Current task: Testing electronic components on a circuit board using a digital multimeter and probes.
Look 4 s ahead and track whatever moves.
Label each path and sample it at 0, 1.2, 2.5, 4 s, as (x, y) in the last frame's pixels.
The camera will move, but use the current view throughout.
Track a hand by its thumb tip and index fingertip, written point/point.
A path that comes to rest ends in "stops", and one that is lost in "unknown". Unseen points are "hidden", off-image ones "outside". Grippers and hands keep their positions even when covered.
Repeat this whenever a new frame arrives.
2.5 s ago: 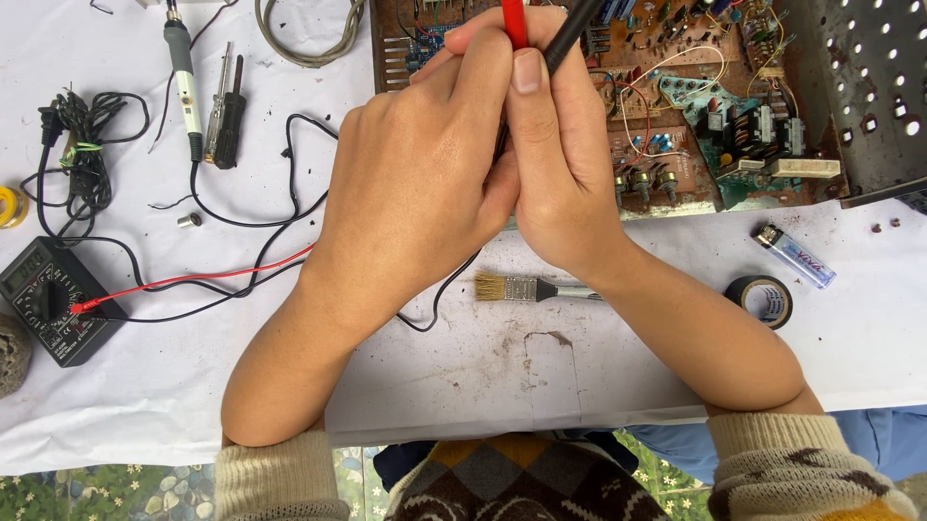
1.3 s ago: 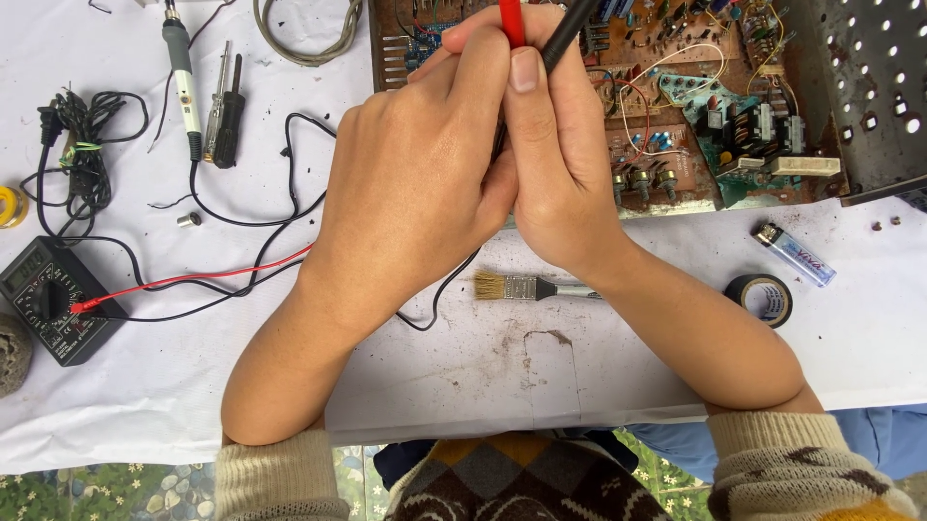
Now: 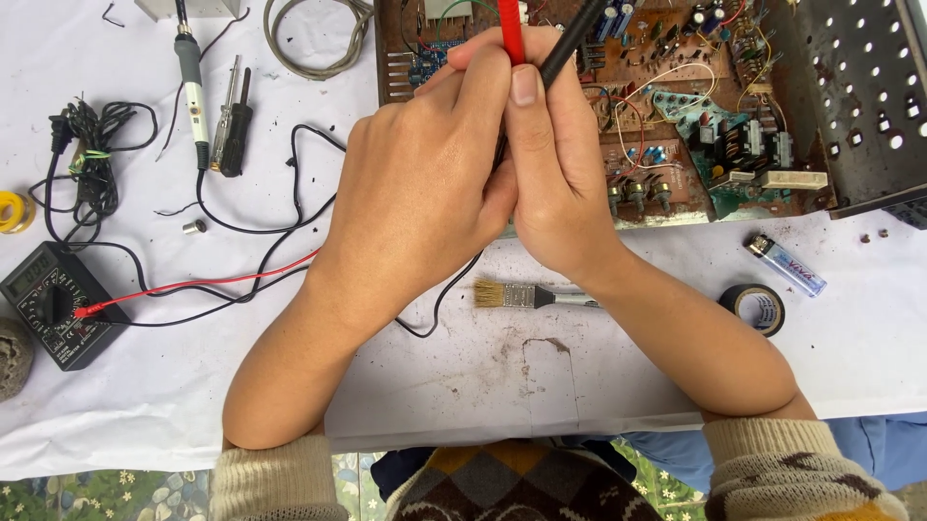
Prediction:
red multimeter probe: (513, 43) (514, 53) (512, 51) (499, 66)
black multimeter probe: (562, 54) (559, 67) (577, 55) (543, 72)
left hand: (517, 129)/(496, 90) (516, 129)/(498, 94) (510, 150)/(491, 112) (494, 134)/(481, 91)
right hand: (519, 71)/(464, 58) (516, 77)/(459, 68) (531, 96)/(472, 72) (480, 108)/(433, 49)

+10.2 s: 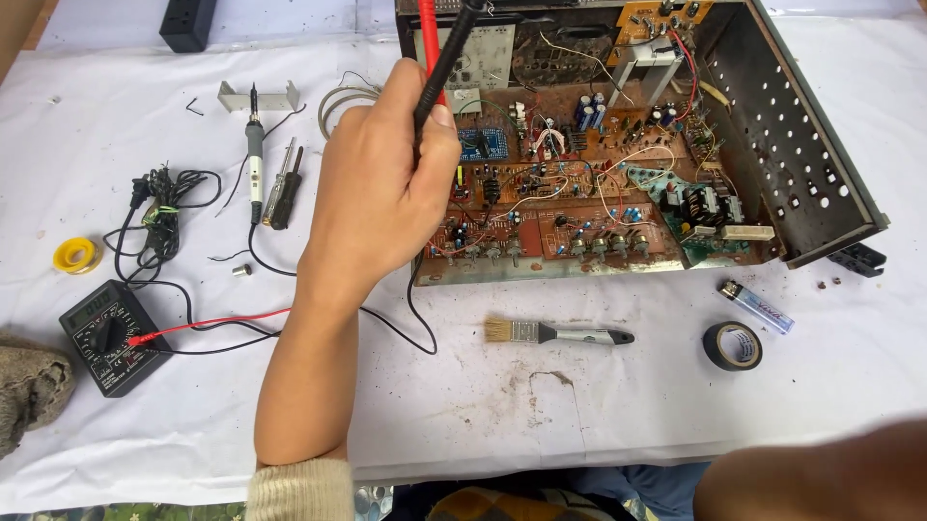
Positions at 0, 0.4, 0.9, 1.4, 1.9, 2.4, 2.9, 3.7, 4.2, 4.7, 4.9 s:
red multimeter probe: (432, 52) (473, 66) (527, 82) (567, 196) (610, 144) (556, 175) (519, 196) (527, 212) (543, 216) (547, 222) (548, 224)
black multimeter probe: (442, 69) (477, 74) (516, 88) (502, 88) (430, 82) (441, 115) (460, 171) (503, 210) (516, 221) (527, 231) (528, 234)
left hand: (442, 112)/(429, 134) (480, 124)/(467, 149) (511, 126)/(492, 160) (495, 112)/(474, 128) (446, 75)/(453, 64) (445, 124)/(473, 99) (482, 176)/(488, 173) (468, 203)/(483, 216) (486, 207)/(507, 217) (504, 210)/(508, 220) (495, 211)/(511, 224)
right hand: outside/(907, 429) (570, 83)/(551, 52) (521, 132)/(498, 103) (569, 192)/(556, 191) (604, 155)/(584, 161) (534, 192)/(521, 193) (541, 197)/(521, 208) (540, 206)/(550, 211) (561, 207)/(575, 219) (571, 208)/(579, 220) (574, 207)/(574, 218)

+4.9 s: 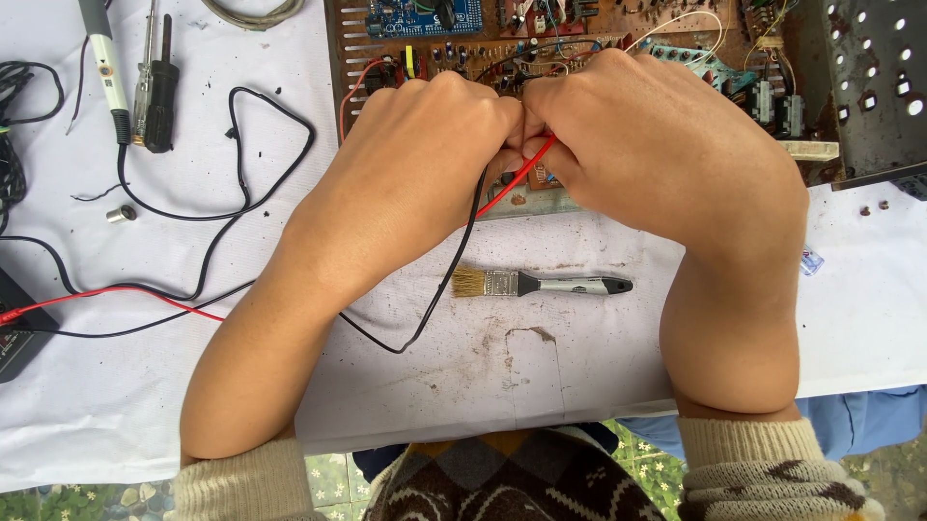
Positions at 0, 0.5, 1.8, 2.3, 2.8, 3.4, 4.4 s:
right hand: (578, 132)/(575, 148) (584, 122)/(567, 136) (585, 126)/(580, 140) (589, 124)/(579, 141) (587, 125)/(569, 135) (584, 130)/(582, 139) (602, 149)/(567, 153)

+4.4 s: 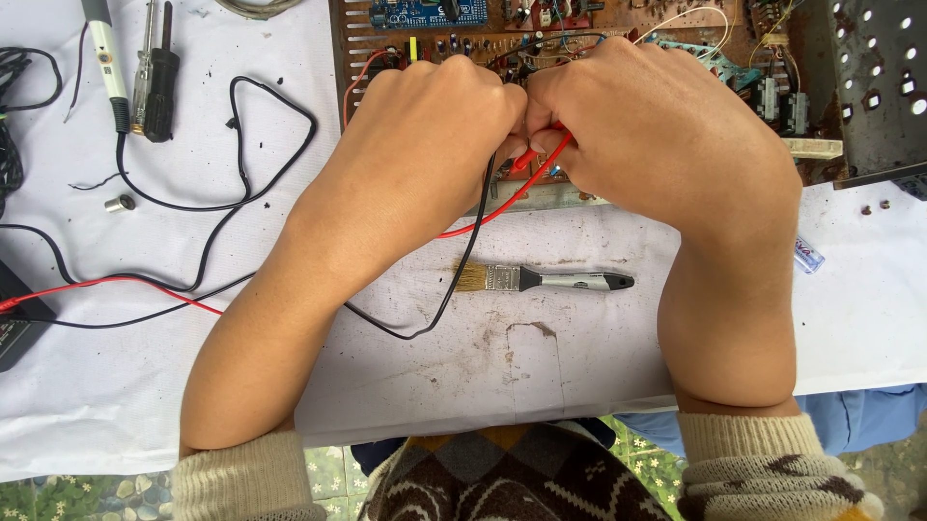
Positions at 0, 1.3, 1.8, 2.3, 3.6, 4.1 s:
left hand: (458, 128)/(484, 147) (485, 127)/(501, 141) (464, 133)/(489, 156) (487, 133)/(495, 151) (488, 131)/(493, 155) (462, 131)/(483, 157)
right hand: (607, 141)/(572, 145) (604, 135)/(593, 141) (609, 139)/(603, 157) (599, 138)/(598, 156) (592, 131)/(588, 146) (593, 130)/(582, 147)

